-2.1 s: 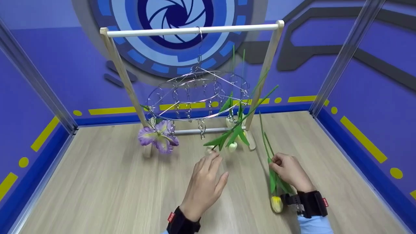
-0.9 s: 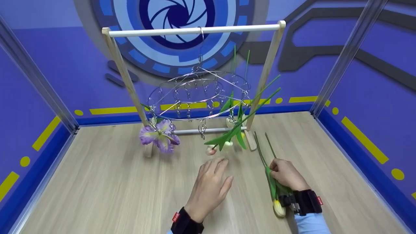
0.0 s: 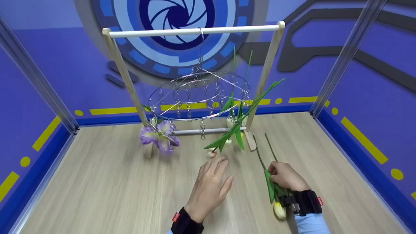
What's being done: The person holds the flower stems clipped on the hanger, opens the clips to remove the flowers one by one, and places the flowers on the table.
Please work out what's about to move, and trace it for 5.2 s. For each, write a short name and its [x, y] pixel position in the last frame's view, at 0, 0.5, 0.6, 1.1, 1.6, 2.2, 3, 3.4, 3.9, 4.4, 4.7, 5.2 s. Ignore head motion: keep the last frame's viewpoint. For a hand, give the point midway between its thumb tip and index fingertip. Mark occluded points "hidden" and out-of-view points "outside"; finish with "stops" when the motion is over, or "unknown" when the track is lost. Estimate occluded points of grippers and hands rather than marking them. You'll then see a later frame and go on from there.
pink tulip: [234, 129] [234, 129] [234, 129] [234, 129] [234, 129] [234, 129] [234, 129] [234, 129] [232, 133] [231, 137] [231, 140] [231, 143]
left hand: [232, 171] [233, 171] [232, 171] [231, 169] [229, 167] [228, 160] [233, 148] [231, 145] [227, 145] [227, 146] [227, 147] [227, 150]
right hand: [271, 177] [274, 174] [275, 172] [273, 168] [262, 165] [250, 163] [242, 149] [241, 143] [238, 140] [238, 141] [236, 142] [234, 146]

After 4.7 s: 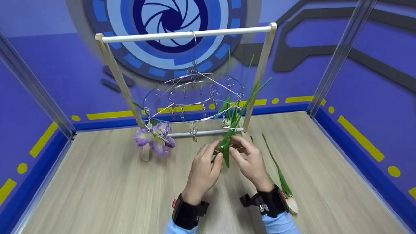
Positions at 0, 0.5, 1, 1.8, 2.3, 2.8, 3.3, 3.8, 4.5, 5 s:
pink tulip: [226, 141] [226, 144] [226, 146] [220, 151] stops
left hand: [223, 149] [223, 151] [224, 152] [214, 141] [210, 138] [209, 140] [210, 141] stops
right hand: [232, 144] [230, 148] [229, 151] [222, 156] [219, 159] stops

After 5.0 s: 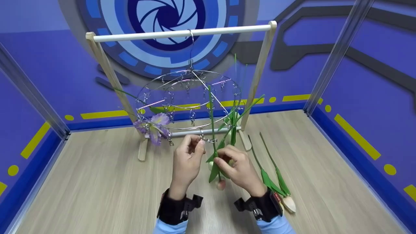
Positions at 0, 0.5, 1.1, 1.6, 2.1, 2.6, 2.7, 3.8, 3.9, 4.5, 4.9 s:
pink tulip: [215, 152] [216, 152] [216, 152] [217, 151] [218, 151] [218, 150] [218, 150] [220, 150] [220, 150] [223, 151] [228, 150]
left hand: [206, 145] [206, 145] [206, 145] [205, 145] [205, 145] [204, 144] [204, 144] [197, 139] [197, 138] [196, 139] [199, 143]
right hand: [217, 160] [218, 160] [218, 160] [219, 160] [221, 160] [221, 160] [221, 160] [223, 160] [223, 160] [226, 159] [229, 159]

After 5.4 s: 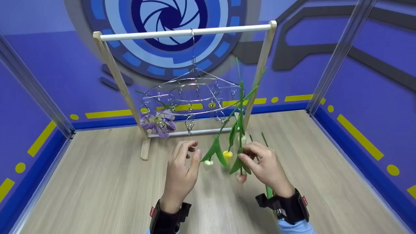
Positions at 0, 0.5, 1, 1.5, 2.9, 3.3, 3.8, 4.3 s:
pink tulip: [240, 148] [253, 150] [258, 152] [265, 151] [261, 159] [257, 164] [254, 168] [252, 172]
left hand: [202, 149] [202, 156] [204, 157] [206, 159] stops
right hand: [241, 157] [254, 160] [259, 161] [265, 158] [261, 164] [258, 167] [256, 170] [255, 174]

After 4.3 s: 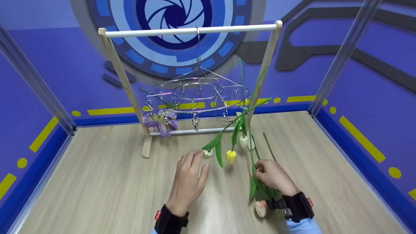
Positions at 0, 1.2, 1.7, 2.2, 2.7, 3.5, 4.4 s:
pink tulip: [254, 172] [249, 180] [250, 180] [249, 180] [251, 183] stops
right hand: [257, 174] [255, 181] [255, 182] [255, 182] [254, 180] [258, 173] [251, 164]

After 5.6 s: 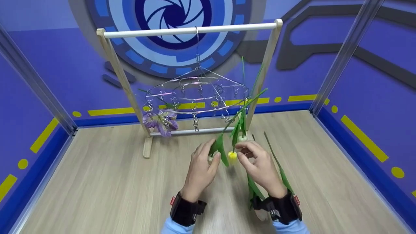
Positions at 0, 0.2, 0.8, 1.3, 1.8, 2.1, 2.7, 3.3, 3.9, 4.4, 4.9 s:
white tulip: [221, 136] [221, 137] [225, 142] [228, 146] [227, 147] [225, 148] [220, 152] [217, 154] stops
left hand: [220, 148] [221, 149] [226, 155] [230, 165] [230, 168] [227, 166] [214, 145] [210, 137] [211, 139] [209, 139] [205, 138]
right hand: [239, 152] [237, 151] [234, 149] [232, 150] [229, 155] [228, 157] [222, 160] stops

